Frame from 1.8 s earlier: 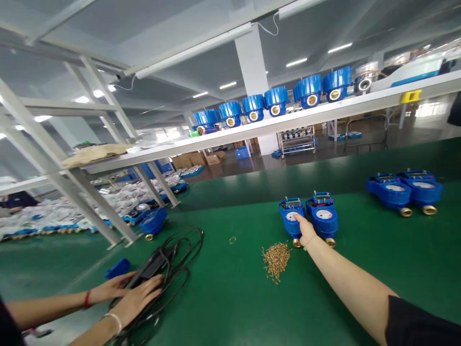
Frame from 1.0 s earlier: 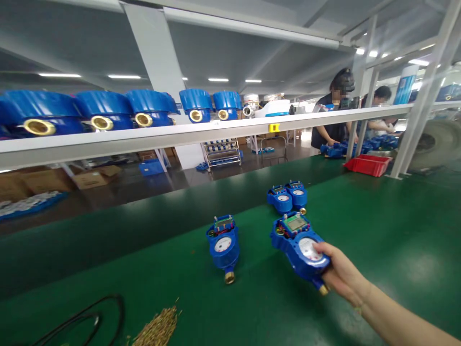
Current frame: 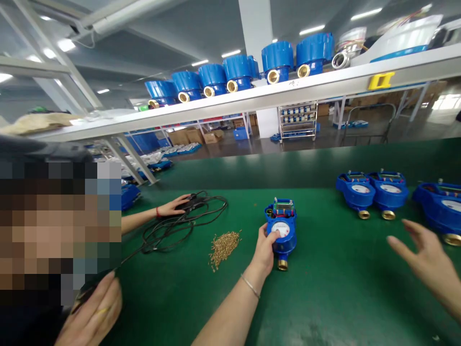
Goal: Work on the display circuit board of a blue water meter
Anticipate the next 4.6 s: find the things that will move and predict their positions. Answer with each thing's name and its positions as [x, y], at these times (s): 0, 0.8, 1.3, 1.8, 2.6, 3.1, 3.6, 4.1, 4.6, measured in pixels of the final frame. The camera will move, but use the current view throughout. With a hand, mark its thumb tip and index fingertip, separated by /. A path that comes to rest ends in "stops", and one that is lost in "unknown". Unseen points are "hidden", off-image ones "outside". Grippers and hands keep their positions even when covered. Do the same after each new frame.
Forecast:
blue water meter: [282, 231] outside outside outside outside outside outside outside outside
green LCD circuit board in blue tray: [284, 209] [303, 332] [300, 330] [299, 330] [296, 340] [291, 340] [290, 337] [291, 338] [285, 329]
left hand: [275, 228]/[272, 223] outside/[267, 324] outside/[286, 293] outside/[286, 295] outside/[283, 294] outside/[281, 297] outside/[282, 299] outside/[283, 303] outside/[279, 298]

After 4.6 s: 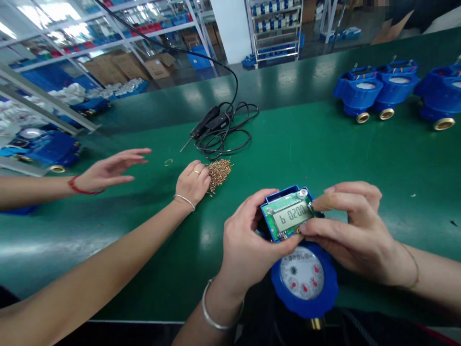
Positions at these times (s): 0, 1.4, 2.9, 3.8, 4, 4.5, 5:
blue water meter: [300, 259] [308, 264] [309, 255] [316, 253] [314, 254] stops
green LCD circuit board in blue tray: [290, 215] [299, 224] [290, 206] [288, 215] stops
left hand: [298, 235]/[279, 194] [304, 242]/[284, 201] [305, 229]/[283, 185] [304, 235]/[279, 190] [304, 239]/[277, 191] [302, 244]/[276, 193] [303, 243]/[277, 195]
right hand: [311, 230]/[305, 229] [315, 245]/[313, 239] [323, 210]/[322, 193] [322, 215]/[321, 213] [322, 229]/[322, 227] [321, 220]/[324, 228] [321, 215]/[321, 224]

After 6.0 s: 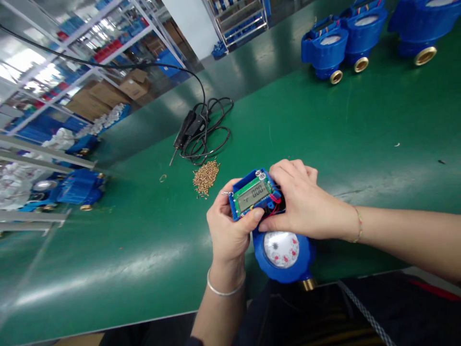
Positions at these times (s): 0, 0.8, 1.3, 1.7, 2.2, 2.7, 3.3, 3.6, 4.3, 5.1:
blue water meter: [279, 235] [285, 233] [283, 231] [286, 231] [282, 233] [274, 222] [286, 233] [291, 235] [292, 233] [288, 229]
green LCD circuit board in blue tray: [251, 195] [248, 195] [247, 192] [260, 196] [260, 202] [263, 203] [263, 202] [268, 200] [268, 201] [267, 195]
left hand: [266, 214]/[246, 182] [266, 216]/[239, 179] [265, 211]/[238, 176] [274, 218]/[250, 179] [273, 224]/[256, 182] [274, 230]/[263, 185] [276, 219]/[260, 184] [281, 219]/[264, 185] [283, 216]/[264, 185] [279, 209]/[262, 184]
right hand: [261, 225]/[269, 189] [270, 210]/[267, 168] [264, 209]/[263, 205] [272, 214]/[270, 203] [273, 215]/[272, 214] [271, 226]/[265, 210] [277, 213]/[274, 211] [289, 217]/[278, 192] [296, 200]/[287, 199] [293, 196]/[289, 184]

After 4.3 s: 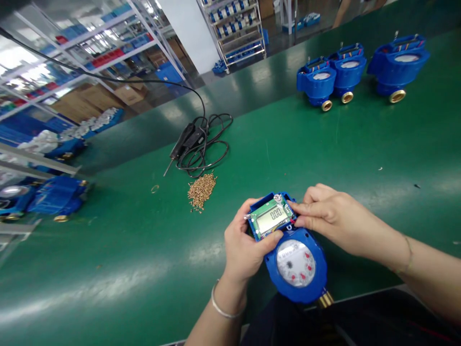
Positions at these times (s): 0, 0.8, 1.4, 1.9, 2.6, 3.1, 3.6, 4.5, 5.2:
blue water meter: [292, 252] [289, 247] [290, 249] [291, 251] [286, 251] [299, 250] [296, 250] [286, 245] [287, 238]
green LCD circuit board in blue tray: [269, 218] [267, 213] [269, 214] [272, 215] [267, 216] [279, 213] [276, 217] [274, 223] [280, 223]
left hand: [284, 234]/[265, 203] [279, 227]/[263, 201] [281, 229]/[265, 202] [282, 231]/[264, 202] [280, 233]/[262, 203] [293, 228]/[275, 198] [289, 232]/[270, 201] [287, 238]/[267, 204] unknown
right hand: [296, 218]/[286, 216] [293, 214]/[289, 203] [301, 252]/[282, 235] [316, 251]/[291, 234] [327, 301]/[304, 230] [334, 258]/[303, 226] [305, 217]/[295, 206] [301, 227]/[300, 231] unknown

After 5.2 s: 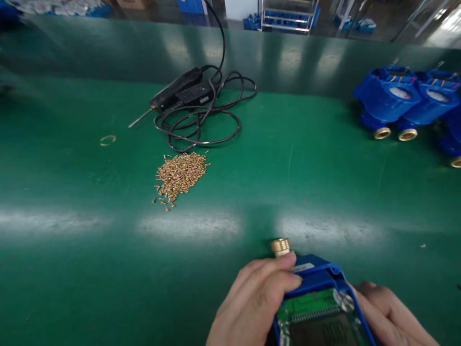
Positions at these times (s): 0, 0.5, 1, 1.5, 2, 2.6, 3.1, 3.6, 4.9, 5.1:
blue water meter: outside outside outside outside outside outside [319, 345] outside outside outside
green LCD circuit board in blue tray: [311, 316] [317, 318] [319, 310] [326, 318] [332, 326] [340, 329] [334, 329] [336, 327] [341, 319] [341, 320]

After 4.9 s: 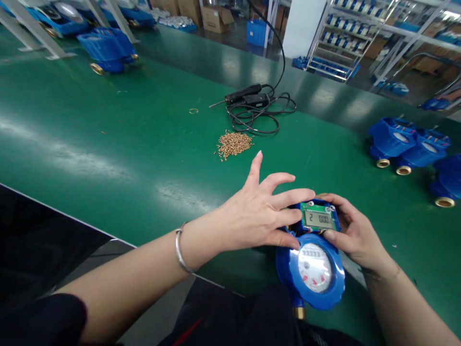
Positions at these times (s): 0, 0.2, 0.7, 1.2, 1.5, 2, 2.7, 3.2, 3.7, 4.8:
blue water meter: [311, 255] [311, 254] [311, 253] [310, 252] [310, 250] [310, 246] [312, 244] [315, 245] [315, 244] [312, 252]
left hand: [299, 248]/[303, 227] [293, 253]/[299, 228] [293, 248]/[297, 231] [314, 230]/[299, 199] [312, 227]/[298, 202] [309, 224]/[298, 199] [307, 223]/[298, 198] [309, 228]/[302, 199] [308, 231]/[306, 199] [314, 242]/[308, 198]
right hand: [322, 234]/[321, 200] [323, 234]/[320, 201] [322, 235]/[321, 202] [318, 235]/[316, 200] [336, 221]/[313, 199] [328, 219]/[313, 197] [333, 222]/[319, 195] [332, 229]/[318, 199] [332, 236]/[325, 203] [321, 244]/[316, 232]

